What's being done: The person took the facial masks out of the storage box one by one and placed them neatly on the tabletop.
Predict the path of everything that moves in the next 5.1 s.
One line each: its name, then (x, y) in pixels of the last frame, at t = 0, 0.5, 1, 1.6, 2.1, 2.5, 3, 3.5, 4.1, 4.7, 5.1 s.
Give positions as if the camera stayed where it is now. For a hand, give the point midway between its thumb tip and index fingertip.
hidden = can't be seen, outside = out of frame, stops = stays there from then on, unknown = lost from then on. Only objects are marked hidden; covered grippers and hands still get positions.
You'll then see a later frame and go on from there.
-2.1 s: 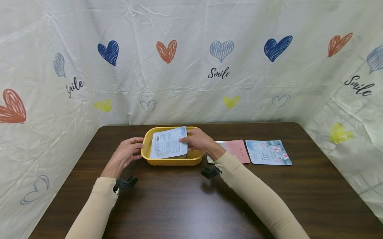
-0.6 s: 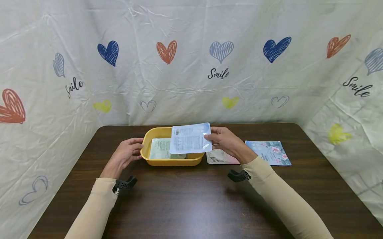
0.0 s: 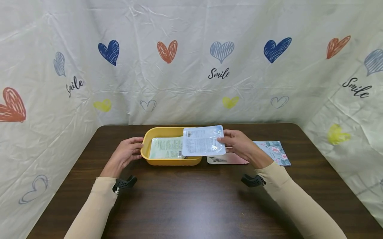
light blue mask packet with printed text: (203, 141) (212, 144) (220, 148) (226, 157) (228, 169) (229, 178) (231, 182) (226, 181) stops
right hand: (221, 138) (230, 140) (239, 144) (246, 153) (248, 165) (249, 173) (252, 179) (254, 175) (245, 156) (224, 150) (214, 144)

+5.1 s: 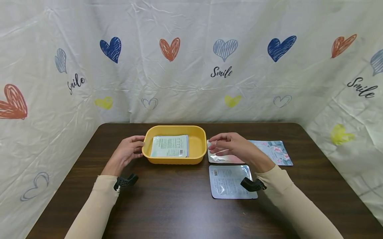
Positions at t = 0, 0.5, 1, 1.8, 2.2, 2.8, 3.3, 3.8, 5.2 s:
right hand: (216, 143) (207, 138) (200, 134) (188, 134) (182, 136) (182, 136) (185, 133) (182, 138) (183, 138)

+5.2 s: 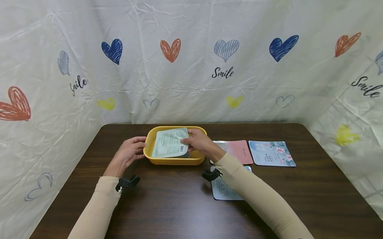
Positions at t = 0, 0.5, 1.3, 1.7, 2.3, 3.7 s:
pale green mask packet: (171, 143) (177, 141) (194, 141) (204, 141) (223, 144) (260, 162)
right hand: (184, 139) (191, 137) (208, 136) (219, 138) (239, 140) (278, 157)

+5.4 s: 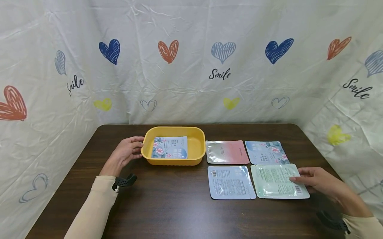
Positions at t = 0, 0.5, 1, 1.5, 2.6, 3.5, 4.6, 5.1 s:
right hand: (296, 179) (301, 167) (273, 153) (246, 137) (205, 131) (190, 132) (187, 138) (182, 142)

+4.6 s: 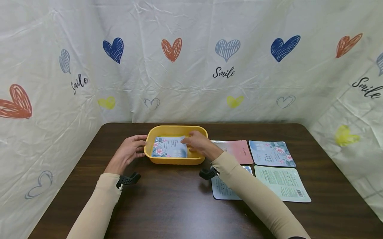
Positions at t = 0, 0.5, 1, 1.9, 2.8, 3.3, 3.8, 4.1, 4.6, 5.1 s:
blue floral mask packet: (170, 147) (169, 146) (168, 145) (182, 139) (207, 146) (216, 155) (226, 167) (230, 177) (236, 193) (241, 209)
right hand: (190, 138) (184, 141) (182, 144) (199, 137) (226, 143) (237, 151) (246, 163) (250, 170) (256, 187) (261, 204)

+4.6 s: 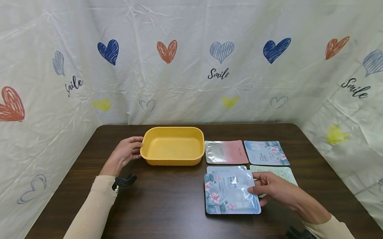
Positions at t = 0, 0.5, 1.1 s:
blue floral mask packet: (232, 193) (237, 208) (238, 219)
right hand: (251, 186) (256, 203) (260, 213)

